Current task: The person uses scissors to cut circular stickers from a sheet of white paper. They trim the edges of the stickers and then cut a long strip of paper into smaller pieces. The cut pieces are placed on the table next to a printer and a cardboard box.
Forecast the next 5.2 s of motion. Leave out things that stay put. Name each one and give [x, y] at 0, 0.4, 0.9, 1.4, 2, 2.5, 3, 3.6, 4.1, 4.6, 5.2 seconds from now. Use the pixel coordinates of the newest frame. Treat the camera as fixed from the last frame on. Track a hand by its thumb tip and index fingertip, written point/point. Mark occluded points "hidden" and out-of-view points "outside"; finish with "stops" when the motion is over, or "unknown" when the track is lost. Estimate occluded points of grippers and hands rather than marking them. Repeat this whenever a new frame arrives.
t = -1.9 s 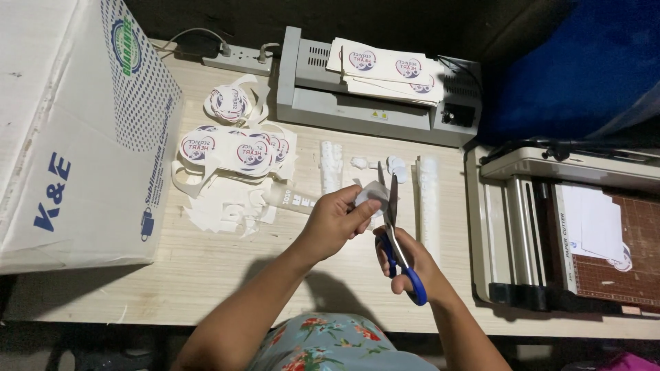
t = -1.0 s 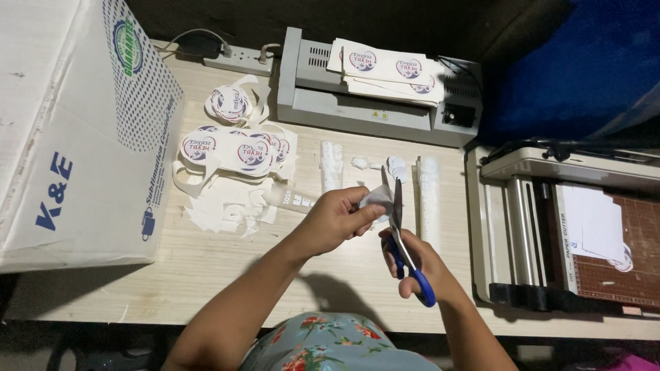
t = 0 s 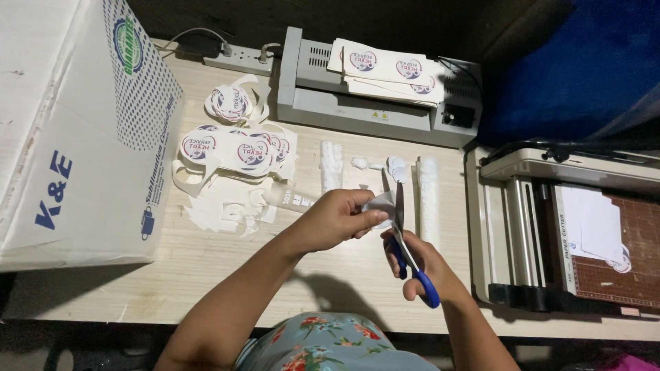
left hand: [384, 217]/[377, 227] [382, 222]/[372, 231] [381, 223]/[367, 234] [386, 221]/[378, 213] [387, 204]/[388, 211] [386, 205]/[387, 214] [389, 208]/[387, 218] [386, 212]/[387, 218] [388, 214]/[381, 226] [381, 220]/[373, 230] [379, 212]/[375, 212]
right hand: [414, 293]/[382, 238] [415, 299]/[389, 241] [415, 294]/[379, 246] [403, 283]/[382, 234] [402, 288]/[376, 229] [405, 288]/[382, 230] [407, 290]/[380, 231] [415, 291]/[384, 234] [413, 290]/[376, 239] [412, 293]/[388, 240] [403, 289]/[379, 243]

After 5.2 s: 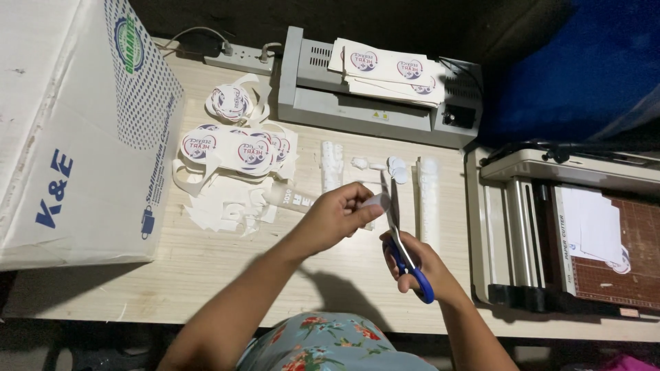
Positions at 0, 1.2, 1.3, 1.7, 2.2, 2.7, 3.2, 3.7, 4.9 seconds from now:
blue-handled scissors: [397, 237] [388, 237] [389, 237] [397, 238] [396, 240] [398, 242] [400, 248] stops
small white paper piece: [375, 203] [374, 202] [375, 202] [375, 204] [378, 208] [377, 211] [377, 216] [376, 220] [377, 226]
left hand: [380, 212]/[376, 211] [381, 208]/[383, 216] [381, 207]/[383, 215] [379, 206]/[376, 222] [382, 212]/[385, 223] [380, 214]/[380, 229] [380, 223]/[374, 234] [379, 229]/[377, 239] [380, 234]/[373, 244]
right hand: [403, 288]/[379, 242] [402, 290]/[370, 236] [401, 289]/[370, 236] [404, 293]/[380, 237] [408, 294]/[376, 241] [409, 295]/[380, 242] [408, 303]/[378, 247] [417, 304]/[386, 247] [421, 302]/[383, 250]

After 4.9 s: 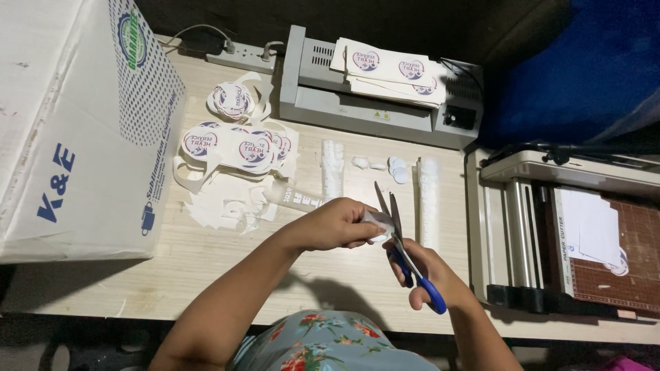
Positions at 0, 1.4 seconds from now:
blue-handled scissors: [402, 250] [426, 181]
left hand: [382, 232]/[374, 242] [366, 219]/[365, 218]
right hand: [422, 301]/[384, 249] [415, 188]/[429, 178]

